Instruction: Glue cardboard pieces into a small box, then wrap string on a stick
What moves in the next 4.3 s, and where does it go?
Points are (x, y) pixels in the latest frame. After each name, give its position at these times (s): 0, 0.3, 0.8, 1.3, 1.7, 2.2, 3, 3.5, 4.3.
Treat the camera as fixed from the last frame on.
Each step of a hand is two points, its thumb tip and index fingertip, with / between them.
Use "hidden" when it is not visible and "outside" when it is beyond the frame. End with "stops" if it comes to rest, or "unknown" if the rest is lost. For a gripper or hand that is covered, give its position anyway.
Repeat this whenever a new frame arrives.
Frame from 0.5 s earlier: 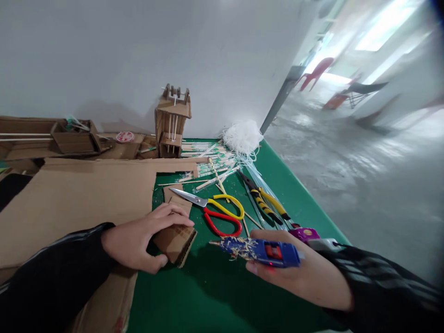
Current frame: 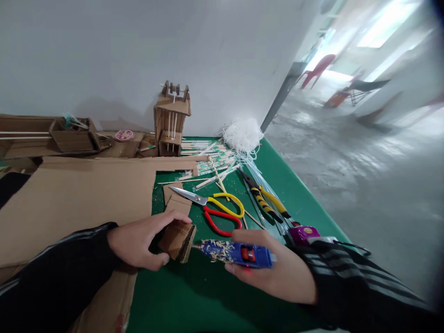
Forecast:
blue hot glue gun: (237, 253) (232, 253) (227, 251) (225, 251) (225, 251) (225, 251) (227, 252) stops
left hand: (166, 260)/(189, 221) (169, 262)/(187, 221) (173, 268)/(186, 220) (172, 267)/(193, 219) (175, 270)/(193, 220) (176, 271)/(194, 220) (176, 270)/(193, 221) (177, 270)/(193, 221) (178, 266)/(193, 220)
right hand: (231, 263)/(234, 256) (225, 261)/(231, 260) (221, 262)/(227, 262) stops

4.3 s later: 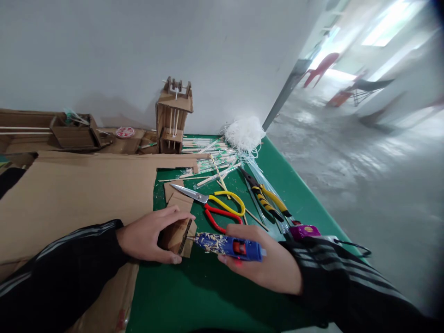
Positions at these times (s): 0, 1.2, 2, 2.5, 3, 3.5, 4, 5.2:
blue hot glue gun: (230, 246) (228, 249) (228, 247) (224, 255) (223, 257) (223, 257) (223, 257) (260, 214)
small open cardboard box: (178, 236) (178, 236) (178, 235) (178, 234) (178, 235) (178, 235) (178, 234) (182, 221)
left hand: (180, 262)/(194, 217) (178, 263)/(193, 216) (180, 261)/(193, 216) (178, 259)/(194, 216) (177, 258)/(193, 217) (177, 259)/(193, 217) (177, 259)/(193, 217) (183, 247)/(196, 224)
right hand: (223, 255)/(229, 257) (223, 255)/(230, 259) (224, 254)/(230, 258) (221, 266)/(234, 263) (220, 270)/(234, 266) (220, 270)/(235, 265) (220, 269)/(234, 266) (241, 220)/(259, 242)

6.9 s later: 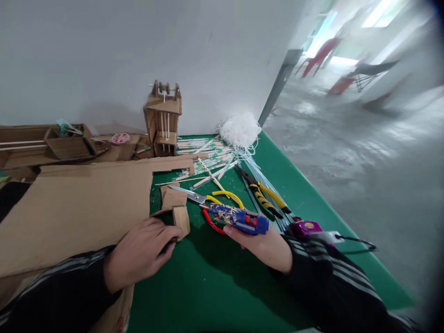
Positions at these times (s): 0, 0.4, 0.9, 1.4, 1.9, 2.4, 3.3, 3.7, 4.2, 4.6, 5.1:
blue hot glue gun: (239, 219) (238, 220) (239, 220) (238, 220) (238, 221) (237, 220) (238, 222) (235, 235) (218, 259) (213, 260) (214, 262)
small open cardboard box: (172, 223) (173, 224) (166, 231) (167, 230) (167, 231) (165, 220) stops
left hand: (171, 242)/(179, 239) (176, 244)/(175, 244) (168, 255)/(177, 250) (174, 246)/(187, 233) (178, 245)/(184, 236) (178, 230)/(185, 215) (175, 234)/(188, 213) (175, 233)/(188, 212) (176, 232)/(191, 212) (176, 232)/(189, 214) (175, 232)/(187, 216)
right hand: (224, 227)/(229, 228) (223, 228)/(226, 228) (224, 227)/(225, 226) (224, 226)/(226, 227) (224, 227)/(224, 226) (224, 229)/(225, 229) (225, 229)/(228, 229) (224, 241)/(231, 241) (219, 264)/(221, 255) (213, 263)/(217, 254) (217, 240)/(218, 242)

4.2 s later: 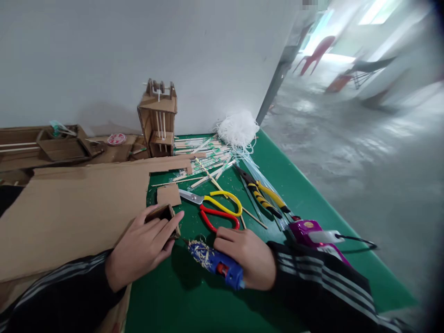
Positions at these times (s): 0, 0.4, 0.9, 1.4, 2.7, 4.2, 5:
right hand: (216, 267)/(218, 257) (210, 265)/(214, 256) (214, 241)/(215, 244) (209, 246)/(211, 247) (207, 239)/(211, 241) stops

